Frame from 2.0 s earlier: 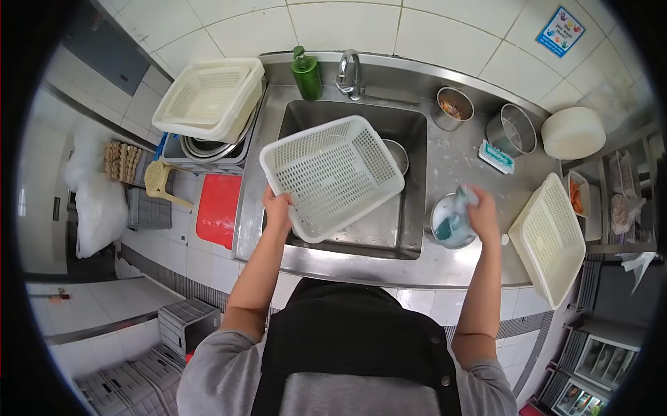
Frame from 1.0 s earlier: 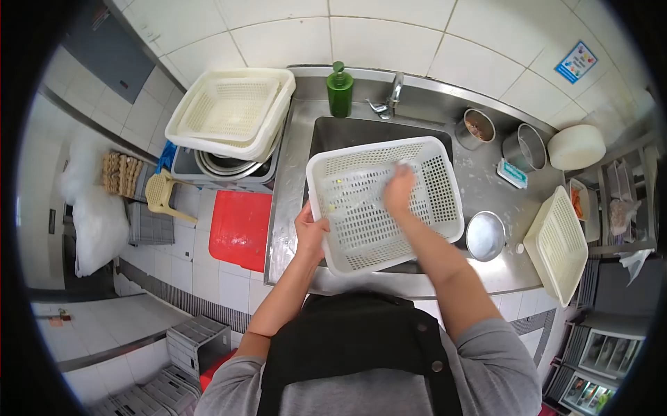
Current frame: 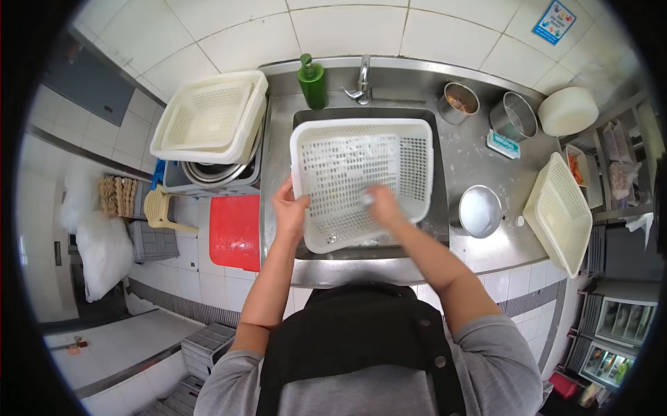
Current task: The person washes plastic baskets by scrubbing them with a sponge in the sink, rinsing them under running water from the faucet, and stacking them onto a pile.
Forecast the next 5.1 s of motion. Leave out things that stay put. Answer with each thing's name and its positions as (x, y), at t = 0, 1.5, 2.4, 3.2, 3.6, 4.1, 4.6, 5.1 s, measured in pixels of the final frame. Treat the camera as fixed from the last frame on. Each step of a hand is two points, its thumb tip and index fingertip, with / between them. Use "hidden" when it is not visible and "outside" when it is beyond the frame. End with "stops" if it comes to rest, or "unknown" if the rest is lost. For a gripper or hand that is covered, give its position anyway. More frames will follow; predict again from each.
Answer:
white plastic basket: (361, 183) (362, 178) (384, 177) (359, 179) (347, 179) (372, 176) (378, 177) (370, 173)
soapy blue-green sponge: (369, 198) (366, 185) (306, 204) (376, 208) (389, 221) (354, 224) (353, 230) (352, 236)
left hand: (307, 202)/(302, 171) (310, 205)/(302, 172) (293, 182)/(317, 179) (308, 188)/(299, 154) (290, 169)/(288, 140) (350, 194)/(337, 189) (337, 195)/(330, 181) (325, 185)/(326, 176)
right hand: (369, 201)/(366, 193) (368, 190)/(369, 179) (310, 207)/(315, 200) (368, 218)/(373, 212) (389, 230)/(382, 215) (350, 228)/(356, 215) (340, 230)/(343, 225) (353, 245)/(353, 226)

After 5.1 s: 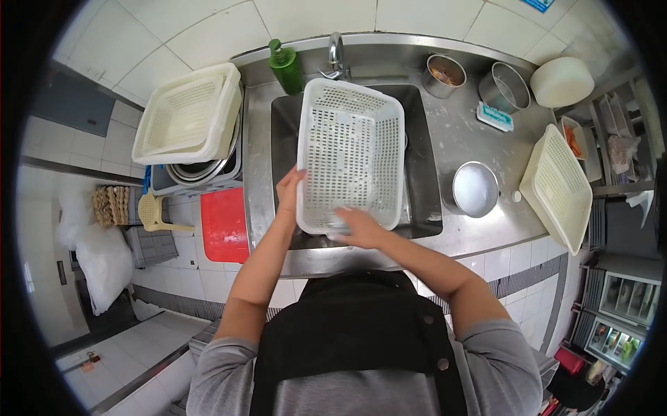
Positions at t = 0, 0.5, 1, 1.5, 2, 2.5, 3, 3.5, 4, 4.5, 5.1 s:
white plastic basket: (351, 156) (351, 157) (355, 169) (340, 168) (366, 167) (361, 181) (361, 173) (362, 174) (371, 141) (387, 154) (382, 156)
soapy blue-green sponge: (338, 224) (324, 214) (319, 211) (391, 209) (440, 121) (429, 136) (431, 116) (404, 136) (470, 182) (398, 126) (415, 129)
left hand: (304, 172)/(306, 163) (317, 196)/(301, 170) (298, 189)/(299, 165) (275, 172)/(288, 167) (285, 149)/(295, 165) (306, 168)/(304, 184) (279, 172)/(283, 184) (339, 150)/(332, 168) (330, 136)/(339, 150) (358, 123)/(359, 134) (353, 137)/(351, 153)
right hand: (339, 233)/(338, 213) (321, 228)/(322, 205) (321, 218)/(321, 205) (401, 223)/(391, 209) (428, 126)/(442, 114) (406, 136)/(416, 125) (425, 120)/(428, 111) (384, 133)/(401, 131) (458, 194)/(470, 178) (399, 133)/(412, 111) (408, 133)/(427, 117)

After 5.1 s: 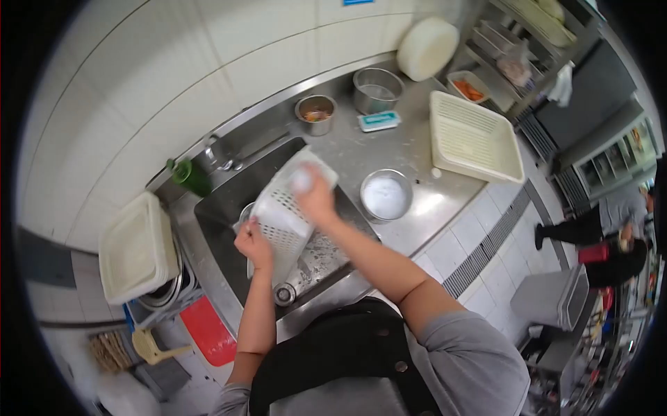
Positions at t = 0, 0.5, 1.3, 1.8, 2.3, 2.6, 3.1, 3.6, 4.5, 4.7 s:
white plastic basket: (287, 216) (279, 230) (269, 230) (263, 239) (232, 235) (263, 234) (277, 238) (290, 252) stops
soapy blue-green sponge: (301, 180) (308, 163) (254, 235) (313, 223) (321, 251) (398, 184) (388, 192) (383, 195) stops
cream plastic basket: (475, 136) (475, 136) (475, 136) (475, 136) (475, 136) (475, 136) (475, 136) (475, 139) (494, 125) (481, 116)
left hand: (253, 216)/(259, 228) (217, 237)/(243, 237) (218, 247)/(231, 250) (202, 259)/(222, 250) (193, 257)/(206, 258) (302, 266)/(299, 256) (310, 280)/(308, 268) (312, 285)/(308, 283) (313, 252)/(312, 249) (310, 236)/(311, 235)
right hand: (294, 188)/(303, 165) (294, 170)/(295, 163) (256, 245)/(252, 219) (312, 228)/(314, 205) (318, 256)/(317, 241) (396, 191)/(403, 175) (395, 199)/(398, 183) (476, 168)/(476, 157) (510, 110)/(519, 112) (503, 115)/(515, 116)

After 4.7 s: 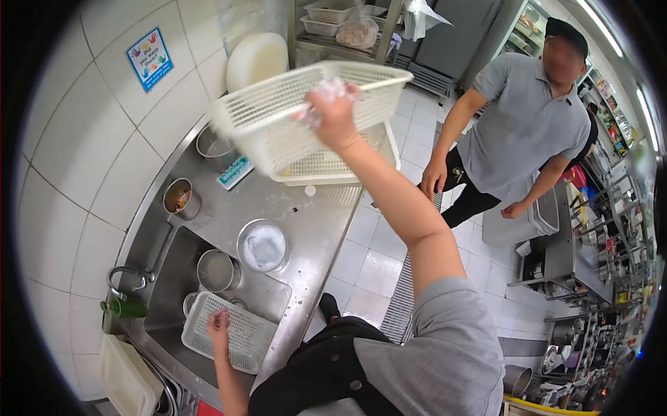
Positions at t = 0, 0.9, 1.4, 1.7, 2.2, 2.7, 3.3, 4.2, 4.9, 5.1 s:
soapy blue-green sponge: (264, 246) (264, 246) (268, 244) (269, 235) (227, 302) (251, 294) (239, 373) (228, 285) (264, 299) (222, 288)
cream plastic basket: (310, 114) (208, 324) (203, 335) (204, 331) (231, 329) (221, 330) stops
left hand: (223, 314)/(225, 312) (220, 389)/(218, 372) (219, 389)/(210, 380) (217, 387)/(205, 376) (203, 371)/(198, 363) (195, 365)/(177, 355) (194, 364)/(174, 355) (199, 367)/(179, 358) (194, 365)/(173, 356) (194, 365)/(174, 355)
right hand: (292, 116)/(309, 105) (249, 300)/(239, 291) (276, 243)/(260, 232) (268, 226)/(260, 215) (233, 309)/(224, 293) (245, 316)/(246, 314) (239, 364)/(241, 364) (226, 297)/(229, 295) (262, 298)/(260, 296) (224, 292)/(224, 292)

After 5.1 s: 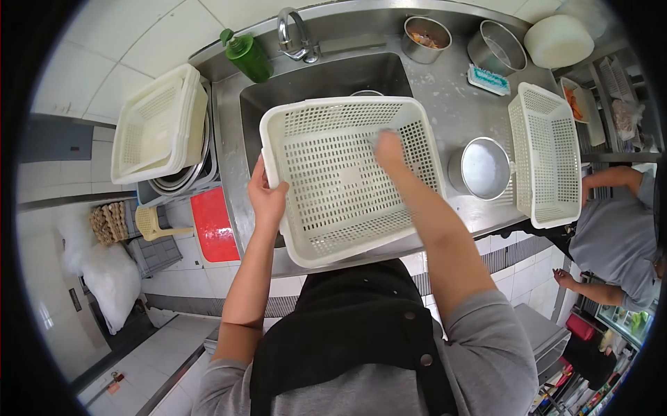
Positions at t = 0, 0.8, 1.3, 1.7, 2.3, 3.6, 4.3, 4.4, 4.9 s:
soapy blue-green sponge: (379, 140) (304, 224) (394, 211) (371, 230) (418, 120) (301, 124) (385, 97) (422, 77) (335, 99)
cream plastic basket: (351, 179) (351, 177) (352, 180) (353, 176) (333, 184) (330, 139) (334, 155) (328, 158) (313, 169)
left hand: (284, 185)/(267, 153) (283, 183)/(268, 153) (283, 181)/(271, 152) (281, 176)/(270, 146) (224, 172)/(239, 180) (277, 138)/(274, 146) (245, 156)/(258, 170) (223, 168)/(241, 169) (271, 166)/(267, 168)
right hand: (377, 146)/(376, 145) (311, 226)/(303, 217) (385, 219)/(385, 213) (372, 243)/(364, 224) (401, 139)/(409, 119) (303, 126)/(307, 100) (375, 105)/(387, 85) (408, 79)/(417, 67) (324, 114)/(329, 87)

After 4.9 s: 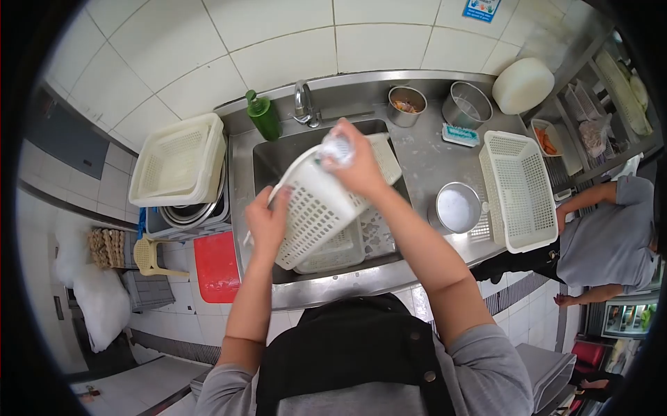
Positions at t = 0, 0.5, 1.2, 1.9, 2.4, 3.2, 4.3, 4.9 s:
soapy blue-green sponge: (337, 150) (353, 152) (344, 222) (367, 201) (407, 229) (422, 237) (452, 211) (452, 211)
cream plastic basket: (318, 203) (325, 202) (320, 205) (306, 210) (334, 229) (327, 185) (322, 210) (324, 211)
cream plastic basket: (519, 190) (519, 190) (519, 190) (519, 190) (519, 190) (519, 190) (517, 193) (504, 159)
left hand: (288, 197)/(283, 201) (257, 217)/(269, 223) (253, 214)/(273, 213) (238, 220)/(257, 217) (335, 269)/(314, 256) (341, 244)/(325, 233) (334, 265)/(327, 261) (308, 204)/(309, 203)
right hand: (329, 160)/(333, 142) (353, 158)/(360, 141) (351, 222)/(357, 208) (360, 213)/(370, 193) (403, 232)/(408, 217) (425, 237)/(429, 225) (522, 239)/(526, 242) (553, 230)/(557, 222)

